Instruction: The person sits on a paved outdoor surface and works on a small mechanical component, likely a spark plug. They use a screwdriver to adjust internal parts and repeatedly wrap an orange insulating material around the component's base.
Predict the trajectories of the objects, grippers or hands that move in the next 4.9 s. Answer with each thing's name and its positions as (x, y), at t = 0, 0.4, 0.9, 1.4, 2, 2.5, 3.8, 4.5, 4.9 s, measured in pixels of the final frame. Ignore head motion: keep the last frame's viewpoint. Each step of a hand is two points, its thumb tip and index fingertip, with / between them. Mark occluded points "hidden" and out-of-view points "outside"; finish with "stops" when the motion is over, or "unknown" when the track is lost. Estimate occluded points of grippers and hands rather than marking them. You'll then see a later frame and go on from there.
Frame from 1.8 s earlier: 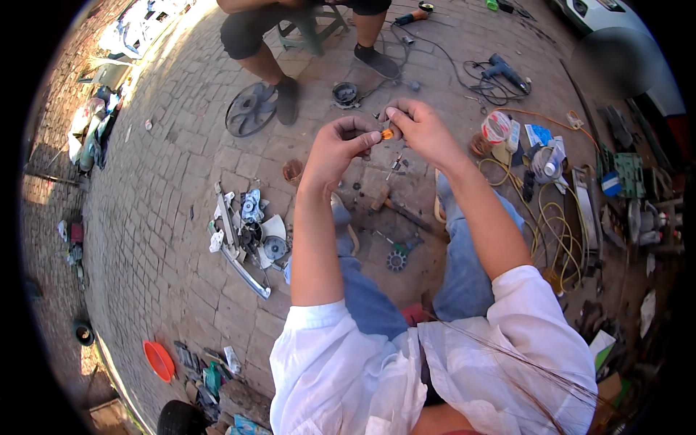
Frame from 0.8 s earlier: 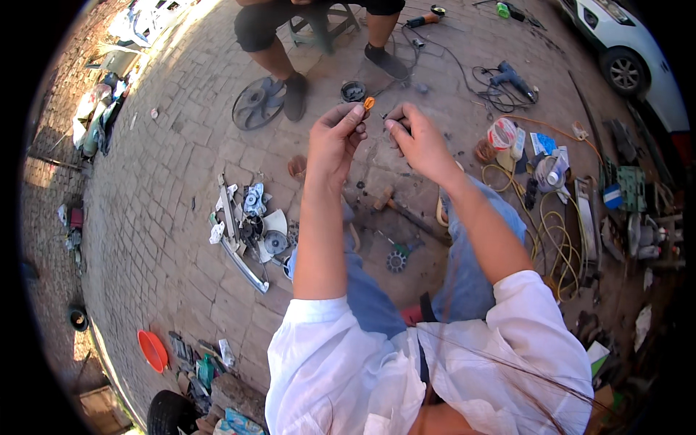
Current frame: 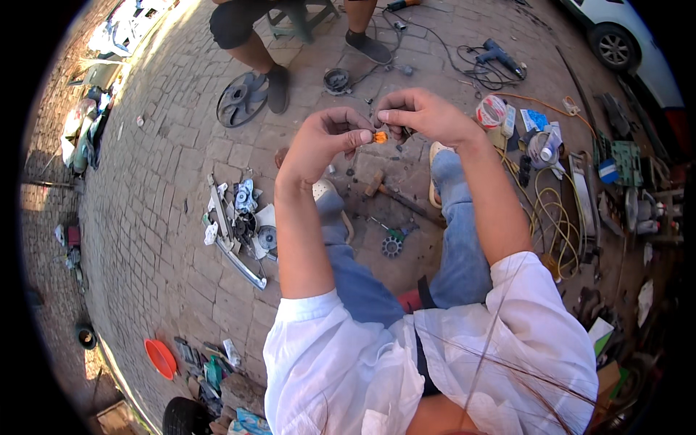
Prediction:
small orange plastic cap: (380, 137) (347, 95) (345, 99) (361, 96) (380, 94) (367, 86) (344, 74) (335, 83) (336, 93)
small metal motor rotor: (394, 128) (390, 115) (382, 99) (375, 103) (386, 87) hidden (361, 113) (337, 126) (335, 130)
left hand: (367, 133)/(367, 130) (339, 99)/(338, 100) (334, 105)/(339, 98) (355, 100)/(352, 98) (369, 96)/(374, 92) (358, 91)/(357, 88) (334, 82)/(335, 78) (326, 89)/(336, 91) (325, 96)/(329, 97)
right hand: (380, 118)/(377, 122) (376, 124)/(370, 119) (388, 86)/(374, 98) (372, 98)/(374, 103) (390, 75)/(383, 83) (377, 86)/(380, 84) (370, 93)/(353, 106) (348, 128)/(349, 123) (341, 139)/(351, 128)

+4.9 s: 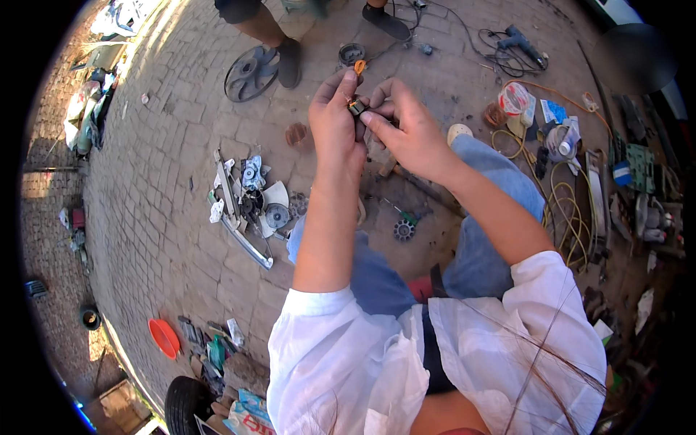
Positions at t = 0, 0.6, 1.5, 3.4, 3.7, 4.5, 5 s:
small orange plastic cap: (359, 67) (333, 76) (294, 92) (376, 94) (360, 90) (358, 85) (353, 73)
small metal motor rotor: (357, 108) (304, 121) (303, 137) (361, 73) (342, 72) stops
green-handled screwdriver: (406, 215) (406, 215) (404, 209) (426, 79) (433, 89) stops
left hand: (346, 70)/(351, 71) (293, 87)/(300, 80) (286, 100)/(290, 99) (359, 77)/(367, 61) (342, 75)/(349, 57) (351, 77)/(350, 58) (350, 78)/(349, 57)
right hand: (364, 118)/(376, 107) (368, 136)/(376, 125) (403, 216)/(408, 204) (415, 85)/(411, 75) (422, 95)/(415, 91) (420, 94)/(413, 89) (422, 91)/(409, 92)

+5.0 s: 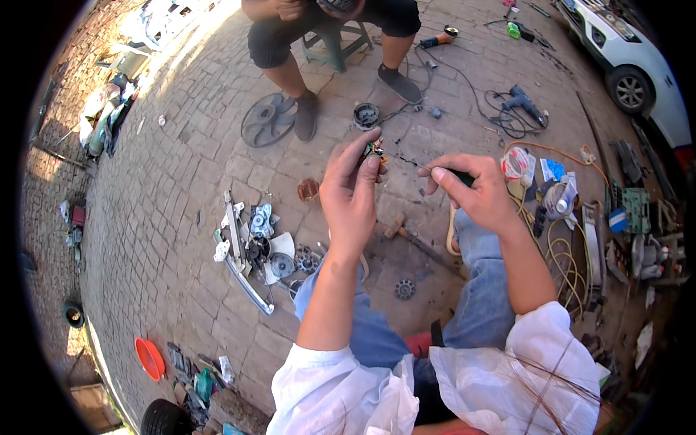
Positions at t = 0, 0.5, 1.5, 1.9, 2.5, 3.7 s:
small metal motor rotor: (371, 150) (366, 146) (364, 144) (389, 130) (393, 157) (404, 146)
green-handled screwdriver: (451, 175) (442, 178) (419, 179) (432, 165) (444, 138) (436, 153)
left hand: (376, 157)/(376, 135) (368, 158)/(369, 135) (366, 146)/(372, 146) (387, 129)/(401, 136) (406, 166)/(403, 146) (406, 156)/(401, 135)
right hand: (437, 173)/(426, 171) (426, 177)/(422, 170) (408, 181)/(409, 169) (417, 165)/(422, 155) (428, 139)/(426, 138) (418, 151)/(424, 151)

